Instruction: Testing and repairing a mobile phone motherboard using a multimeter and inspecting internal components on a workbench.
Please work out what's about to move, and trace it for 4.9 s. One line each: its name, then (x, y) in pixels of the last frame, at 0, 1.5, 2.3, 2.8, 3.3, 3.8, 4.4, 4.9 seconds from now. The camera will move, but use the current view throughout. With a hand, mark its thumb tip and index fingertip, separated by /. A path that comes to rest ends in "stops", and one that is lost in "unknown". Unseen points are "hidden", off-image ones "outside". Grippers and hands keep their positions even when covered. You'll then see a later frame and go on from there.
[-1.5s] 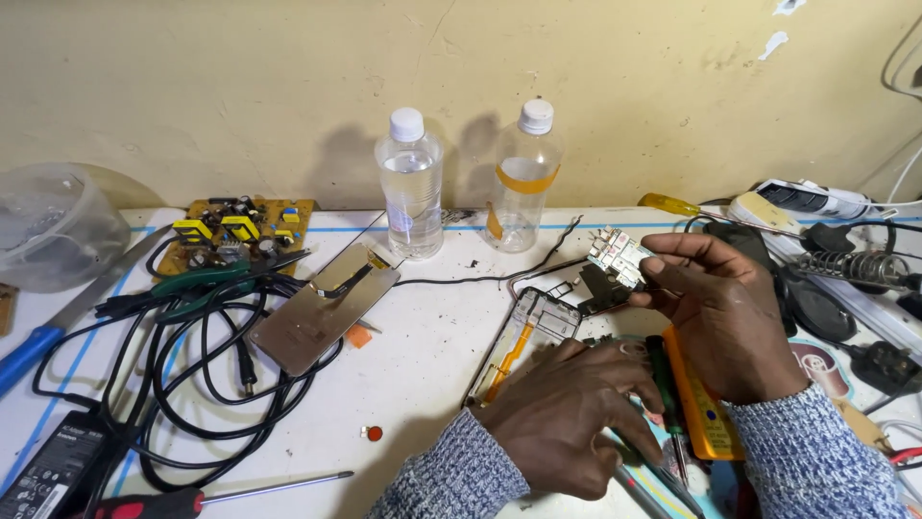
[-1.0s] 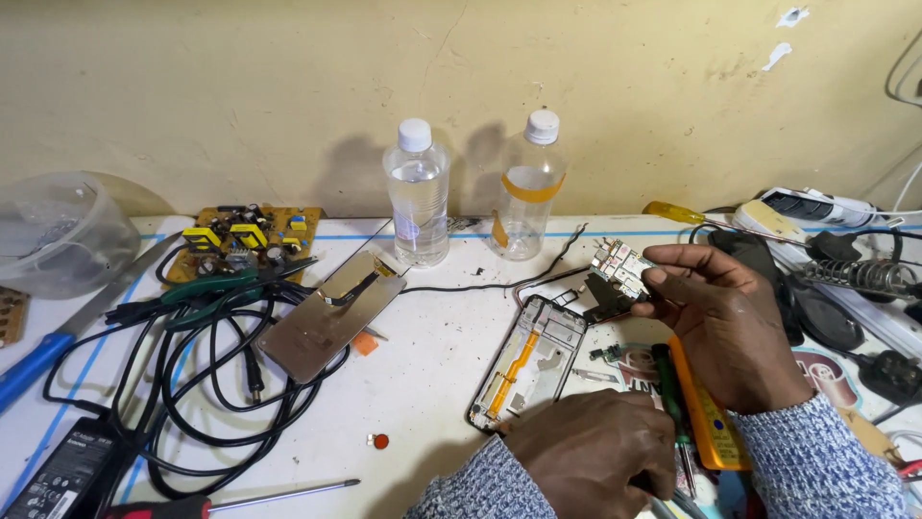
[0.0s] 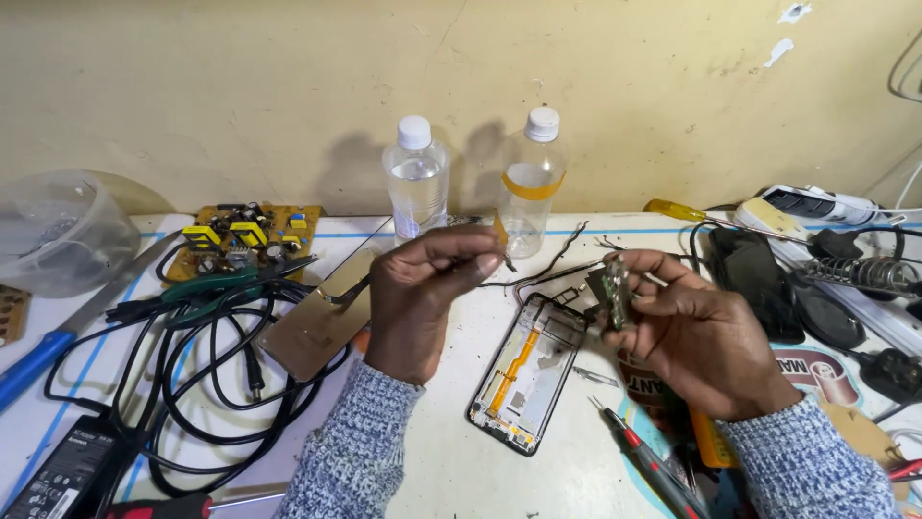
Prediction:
phone motherboard with copper shield: (612, 294) (520, 305) (600, 299) (611, 319) (590, 305) (614, 312) (615, 280) (618, 265)
small dark flex cable piece: (509, 262) hidden (542, 279) (548, 279) (555, 278) (564, 270) hidden hidden
left hand: (499, 266)/(489, 239) (487, 273)/(481, 260) (530, 287)/(534, 286) (524, 264)/(528, 264) (546, 285)/(552, 278) (546, 281)/(564, 269) (580, 299)/(577, 296) (593, 302)/(575, 306)
right hand: (641, 304)/(614, 262) (536, 369)/(516, 353) (602, 313)/(580, 262) (566, 348)/(562, 304) (595, 310)/(575, 266) (615, 326)/(625, 308) (617, 293)/(622, 299) (632, 303)/(621, 272)

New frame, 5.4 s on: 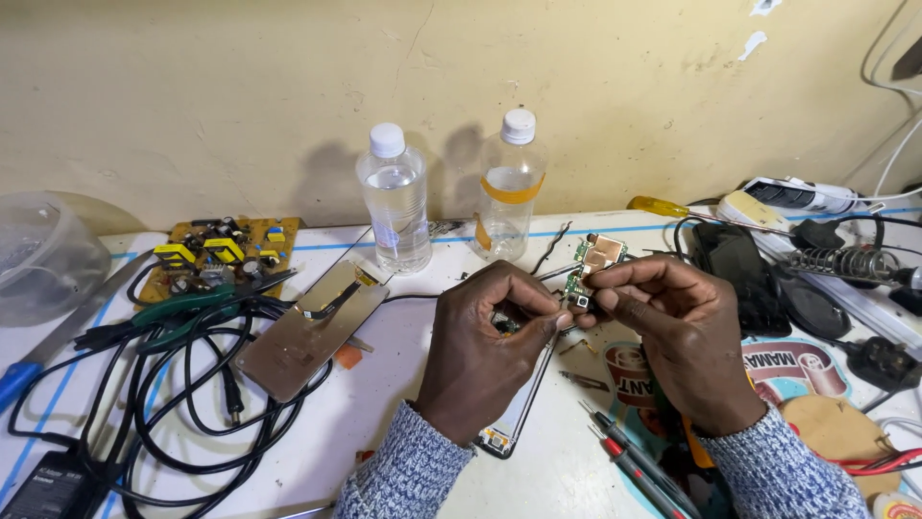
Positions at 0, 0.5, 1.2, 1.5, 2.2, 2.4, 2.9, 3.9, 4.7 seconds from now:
phone motherboard with copper shield: (595, 270) (588, 278) (579, 285) (581, 285) (583, 283) (582, 284) (586, 281) (585, 284) (584, 292)
left hand: (567, 311)/(547, 317) (560, 306)/(561, 299) (553, 309)/(550, 284) (565, 318)/(557, 287) (564, 319)/(551, 278) (564, 319)/(549, 271) (557, 317)/(542, 262) (550, 313)/(542, 256) (554, 314)/(550, 261)
right hand: (604, 296)/(603, 280) (589, 300)/(596, 285) (589, 292)/(600, 277) (585, 296)/(608, 260) (592, 287)/(598, 254) (599, 281)/(598, 252) (607, 275)/(604, 248) (608, 274)/(598, 249) (613, 277)/(595, 254)

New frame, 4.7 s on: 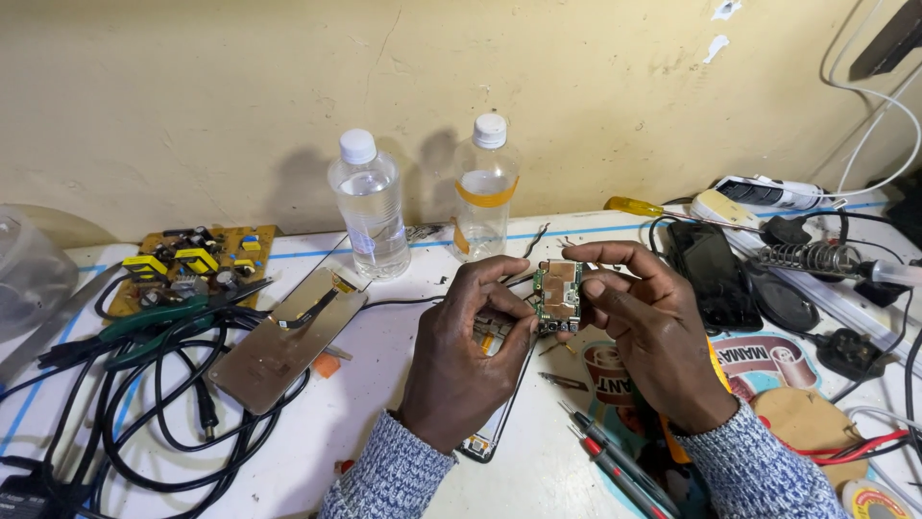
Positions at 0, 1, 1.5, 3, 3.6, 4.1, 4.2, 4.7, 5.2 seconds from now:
phone motherboard with copper shield: (559, 296) (571, 283) (605, 281) (648, 317) (648, 318) (652, 322) (655, 321) (660, 327) (656, 330)
small dark flex cable piece: hidden (543, 328) (569, 289) (601, 312) (610, 314) (614, 318) (615, 319) (615, 322) (608, 321)
left hand: (530, 318)/(523, 266) (527, 314)/(516, 263) (555, 287)/(508, 230) (575, 310)/(535, 226) (586, 314)/(537, 227) (593, 320)/(543, 228) (587, 320)/(544, 227) (591, 321)/(542, 224) (583, 318)/(541, 223)
right hand: (587, 279)/(570, 257) (582, 289)/(584, 244) (623, 297)/(623, 230) (676, 337)/(672, 236) (681, 335)/(663, 235) (686, 335)/(664, 237) (683, 339)/(668, 237) (685, 351)/(695, 248) (682, 354)/(688, 249)

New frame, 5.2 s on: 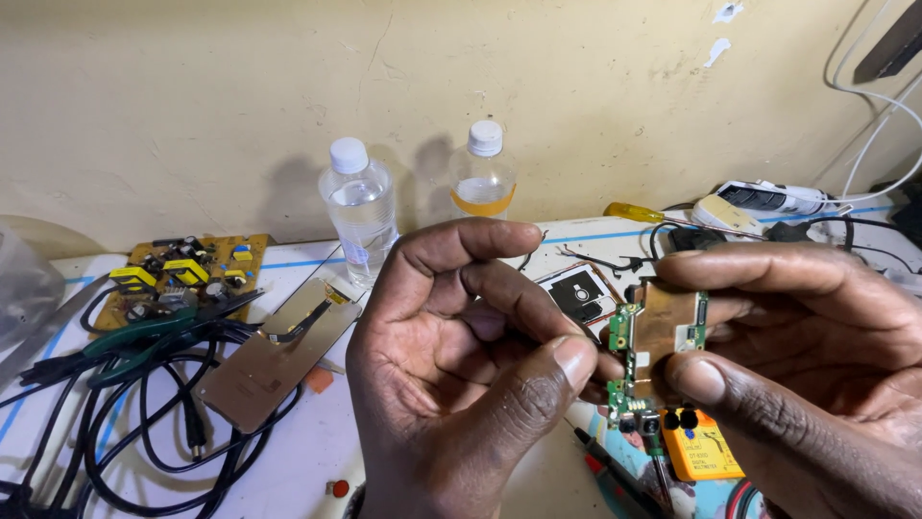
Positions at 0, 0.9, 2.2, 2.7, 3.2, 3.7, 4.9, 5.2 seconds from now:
phone motherboard with copper shield: (657, 353) (652, 352) (598, 294) (570, 315) (568, 300) (570, 301) (531, 362) (511, 347)
soldering iron with orange light: (896, 286) (896, 286) (896, 286) (896, 286) (896, 286) (896, 286) (900, 271) (854, 310)
left hand: (578, 348)/(534, 244) (575, 349)/(531, 246) (537, 305)/(517, 267) (553, 303)/(550, 268) (547, 301)/(542, 243) (553, 308)/(548, 249) (532, 367)/(534, 340) (501, 354)/(509, 331)
right hand: (684, 379)/(690, 267) (678, 378)/(673, 265) (613, 314)/(605, 236) (587, 321)/(570, 263) (610, 307)/(590, 261) (616, 310)/(595, 269) outside unknown

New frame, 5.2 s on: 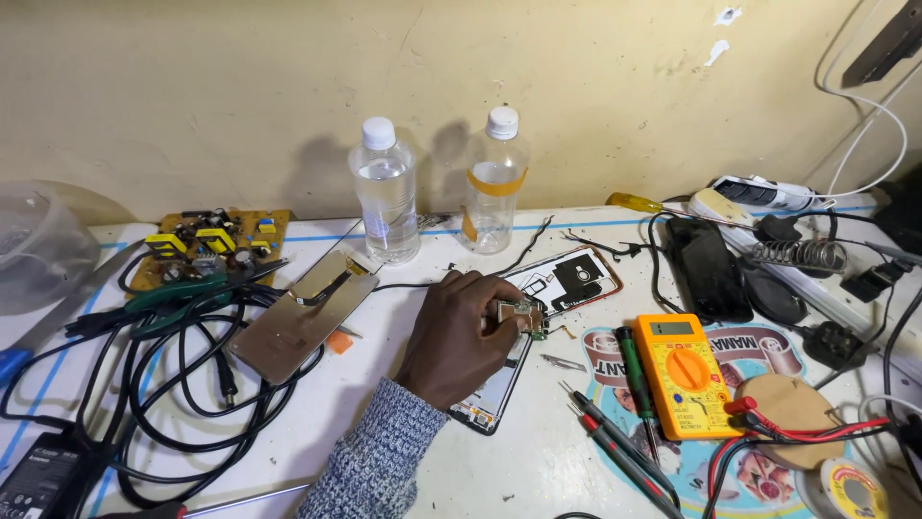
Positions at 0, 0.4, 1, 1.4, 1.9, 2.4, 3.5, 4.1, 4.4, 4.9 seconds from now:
soldering iron with orange light: (837, 298) (739, 362) (552, 328) (543, 365) (546, 364) (569, 373) (572, 365) (575, 365) (563, 362) (570, 364)
small metal razor blade: (563, 362) hidden hidden hidden hidden (641, 240) (630, 267) (608, 278) (639, 239) (629, 243)
left hand: (514, 321)/(521, 301) (650, 322)/(663, 369) (560, 326)/(583, 321) (541, 361)/(546, 364) (542, 359)/(559, 380) (578, 364)/(583, 389) (572, 351)/(597, 376) (576, 354)/(594, 383) (582, 350)/(583, 364) (579, 346)/(587, 385)

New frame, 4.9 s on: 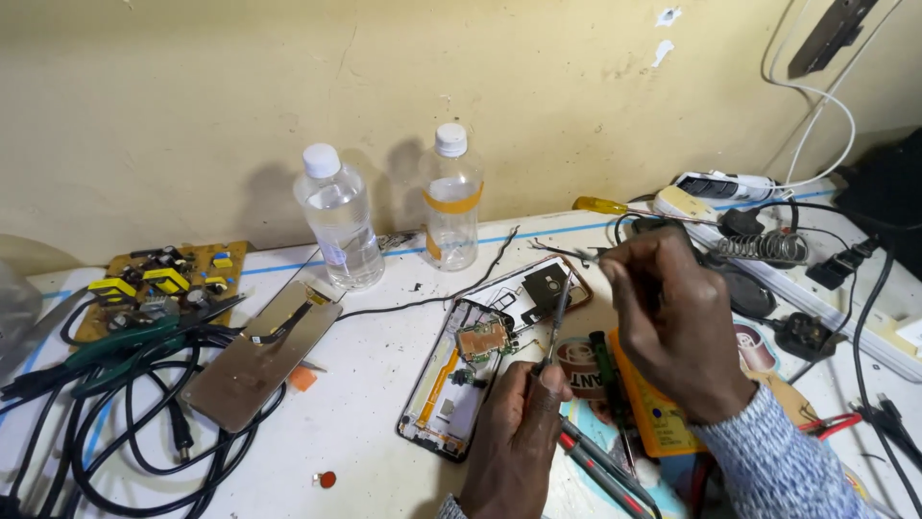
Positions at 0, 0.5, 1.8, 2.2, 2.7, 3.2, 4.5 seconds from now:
soldering iron with orange light: (542, 382) (541, 375) (534, 388) (546, 391) (528, 388) (525, 396) (533, 393)
small metal razor blade: (589, 254) (583, 253) (562, 291) (588, 246) (568, 260) (571, 271) (596, 257)
left hand: (548, 363)/(562, 402) (531, 354)/(572, 396) (522, 351)/(560, 384) (522, 353)/(561, 397) (508, 348)/(555, 389) (514, 352)/(539, 416) (555, 379)/(538, 383)
right hand: (605, 274)/(613, 278) (603, 268)/(609, 267) (580, 291)/(585, 291) (608, 269)/(607, 262) (584, 274)/(590, 277) (583, 273)/(589, 279) (621, 264)/(621, 268)

